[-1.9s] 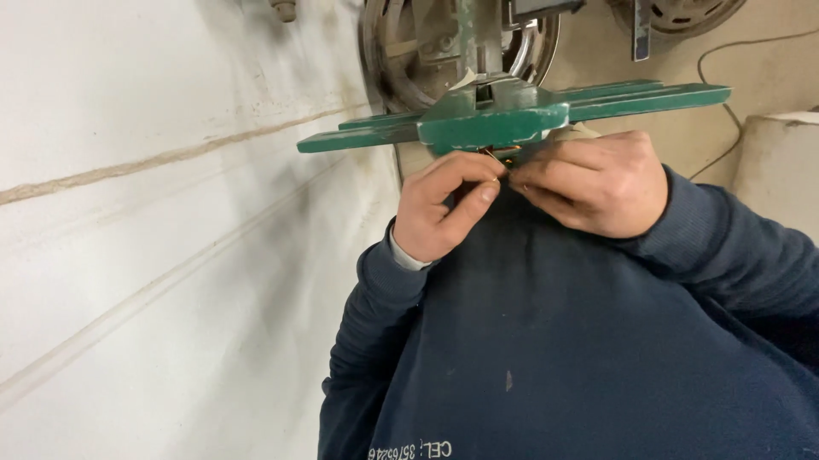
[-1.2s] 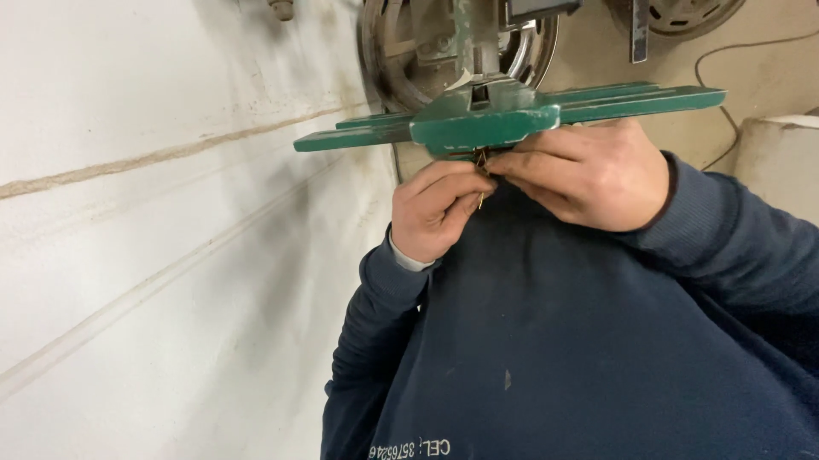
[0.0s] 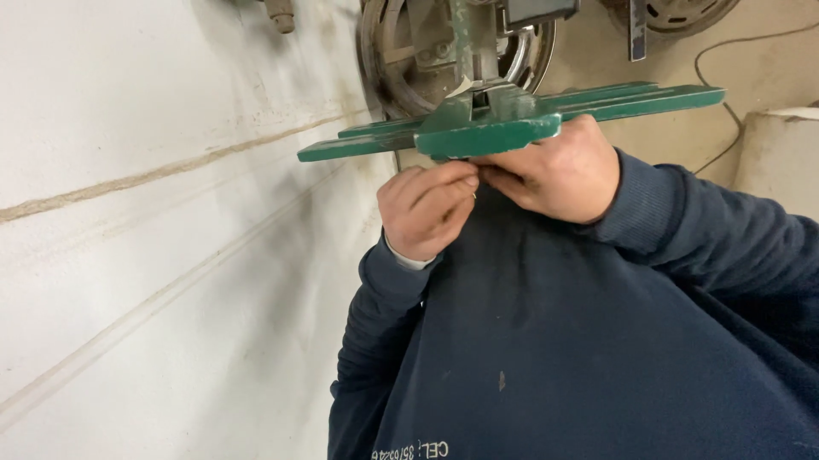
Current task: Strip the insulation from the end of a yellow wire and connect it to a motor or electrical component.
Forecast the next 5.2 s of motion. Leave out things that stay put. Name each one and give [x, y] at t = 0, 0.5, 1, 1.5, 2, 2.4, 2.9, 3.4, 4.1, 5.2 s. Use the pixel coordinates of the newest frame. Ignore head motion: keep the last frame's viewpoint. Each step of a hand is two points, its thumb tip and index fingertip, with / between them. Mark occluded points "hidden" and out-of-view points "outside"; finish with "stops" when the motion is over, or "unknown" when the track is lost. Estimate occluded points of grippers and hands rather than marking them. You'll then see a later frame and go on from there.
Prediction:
short yellow wire: [475, 189] [481, 160] [479, 153] [480, 150] [493, 166] [483, 175] [473, 173] [479, 193] [471, 174] [485, 181]
left hand: [472, 186]/[472, 182] [460, 177]/[456, 172] [437, 169]/[430, 168] [448, 176]/[445, 172] [477, 181]/[480, 162] [468, 184]/[474, 175] [465, 185]/[464, 175] [470, 194]/[477, 182] [458, 183]/[455, 177] [441, 174]/[437, 169]
right hand: [485, 173]/[466, 151] [511, 166]/[513, 152] [541, 144]/[542, 128] [527, 165]/[536, 156] [500, 189]/[504, 175] [502, 185]/[489, 158] [488, 180]/[488, 167] [479, 168]/[465, 143] [497, 175]/[479, 151] [547, 152]/[544, 128]

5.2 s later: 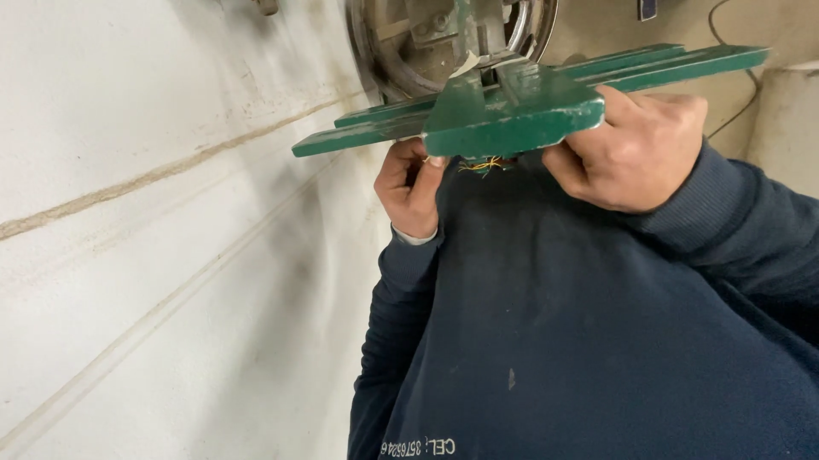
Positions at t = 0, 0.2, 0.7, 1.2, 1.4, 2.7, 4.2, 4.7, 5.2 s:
green cross-shaped coil winding frame: [493, 112] [493, 112] [493, 112] [493, 112] [493, 112] [493, 112] hidden [379, 62] [379, 148]
short yellow wire: [484, 162] [484, 160] [485, 162] [485, 164] [443, 132] hidden hidden hidden [425, 143]
short yellow wire: hidden hidden hidden hidden hidden hidden hidden [670, 90] [555, 187]
left hand: [438, 156]/[433, 151] [430, 162]/[425, 155] [437, 182]/[439, 166] [485, 193]/[483, 181] [411, 165]/[416, 155] [482, 201]/[481, 183] unknown
right hand: [549, 129]/[545, 103] [555, 130]/[558, 108] [604, 147]/[617, 145] [615, 147]/[629, 146] [617, 141]/[636, 141] [749, 152]/[768, 126] outside [680, 111]/[684, 90] [570, 190]/[571, 176]

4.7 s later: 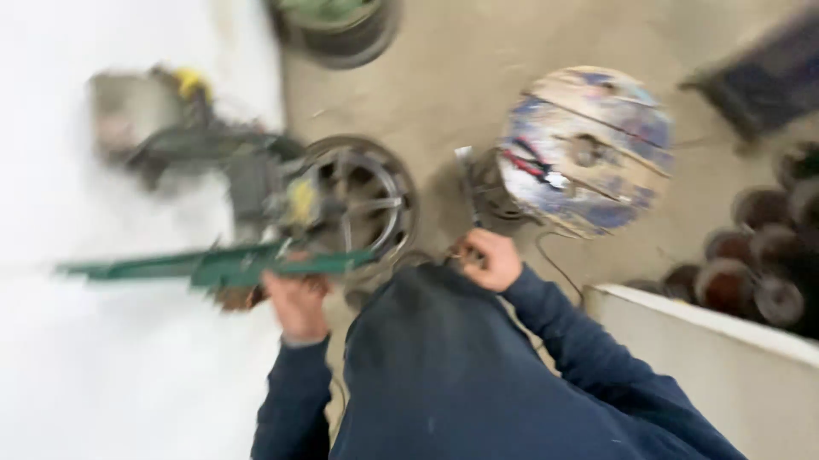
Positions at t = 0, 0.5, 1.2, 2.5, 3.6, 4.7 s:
green cross-shaped coil winding frame: [237, 266] [252, 324] stops
short yellow wire: [458, 256] [387, 324] [340, 373] [313, 327] [298, 317] [283, 334]
left hand: [266, 285]/[297, 261] [383, 335]/[386, 320] [334, 377]/[329, 371] [303, 328]/[279, 321] [302, 323]/[284, 315] [298, 343]/[308, 337]
right hand: [469, 267]/[466, 254] [395, 325]/[390, 316] [338, 384]/[319, 353] [320, 318]/[319, 317] [288, 317]/[283, 318] [269, 341]/[263, 337]

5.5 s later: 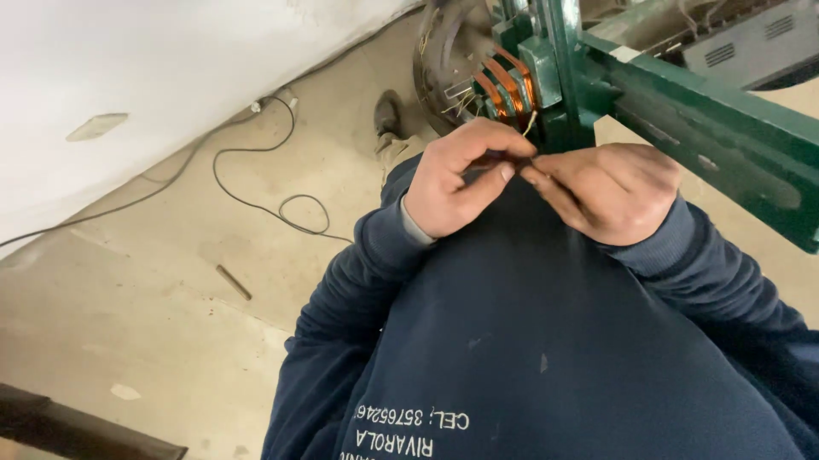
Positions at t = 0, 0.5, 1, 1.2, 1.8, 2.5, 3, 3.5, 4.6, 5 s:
short yellow wire: [529, 128] [523, 153] [524, 146] [527, 143] [535, 136] [545, 149] [523, 148] [527, 143] [524, 144] [521, 149]
left hand: [506, 168]/[520, 148] [509, 175]/[521, 167] [510, 164]/[518, 157] [513, 169]/[529, 164] [486, 146]/[487, 140] [521, 173]/[541, 153] [496, 171]/[515, 161] [513, 161]/[521, 159] [513, 163]/[513, 165] [511, 161]/[516, 167]
right hand: [535, 169]/[545, 158] [546, 165]/[538, 140] [538, 162]/[539, 143] [540, 154]/[535, 123] [580, 151]/[596, 151] [545, 186]/[566, 177] [560, 166]/[548, 138] [537, 157]/[537, 142] [535, 159]/[530, 130] [532, 156]/[525, 131]

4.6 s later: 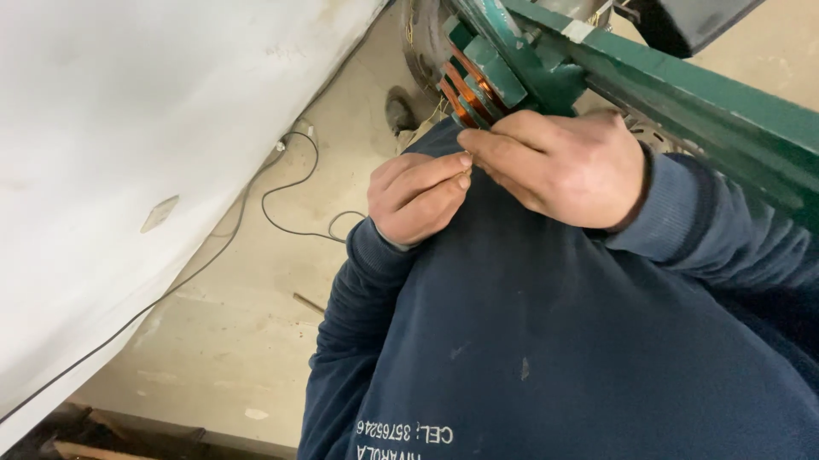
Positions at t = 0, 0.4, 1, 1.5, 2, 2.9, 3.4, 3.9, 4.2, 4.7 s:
short yellow wire: [468, 152] [466, 158] [479, 139] [493, 148] [498, 130] hidden hidden hidden hidden hidden
yellow wire piece: hidden hidden hidden hidden hidden hidden hidden hidden [758, 262] [676, 237]
left hand: [468, 170]/[462, 177] [464, 170]/[464, 180] [467, 174]/[467, 189] [475, 164]/[464, 163] [455, 153]/[444, 146] [612, 355]/[618, 335] [540, 174]/[533, 172] [697, 308]/[718, 290] [686, 289]/[686, 276] [701, 168]/[703, 189]
right hand: [485, 163]/[467, 140] [482, 161]/[462, 142] [493, 168]/[478, 149] [525, 151]/[533, 144] [548, 138]/[554, 132] [724, 262]/[730, 259] [727, 264]/[734, 260] [747, 257]/[748, 262] [748, 286]/[756, 288] [667, 267]/[677, 265]

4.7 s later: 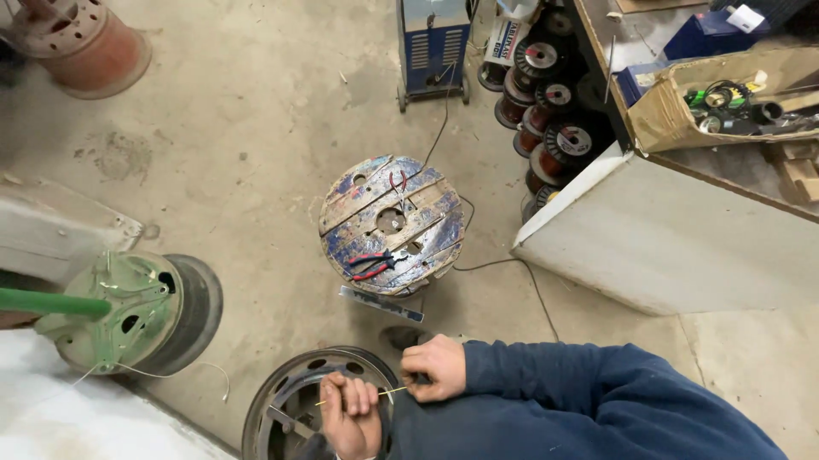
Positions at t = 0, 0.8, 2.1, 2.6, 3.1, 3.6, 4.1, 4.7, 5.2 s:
yellow wire piece: [384, 392] [390, 375] [388, 373] [391, 329] [387, 332] [390, 330] [383, 329] [381, 332] [382, 337]
left hand: [326, 386]/[342, 382] [317, 389]/[335, 377] [338, 343]/[349, 344] [384, 333]/[388, 330] [379, 329]/[389, 341] [378, 328]/[388, 343] [372, 330]/[385, 333] [374, 332]/[383, 332] [372, 341]/[373, 332]
right hand: [415, 391]/[414, 382] [432, 359]/[430, 354] [410, 381]/[405, 371] [394, 324]/[404, 327] [392, 327]/[396, 326] [396, 317]/[403, 330] [395, 331]/[394, 319] [387, 333]/[388, 326] [389, 332]/[389, 325]

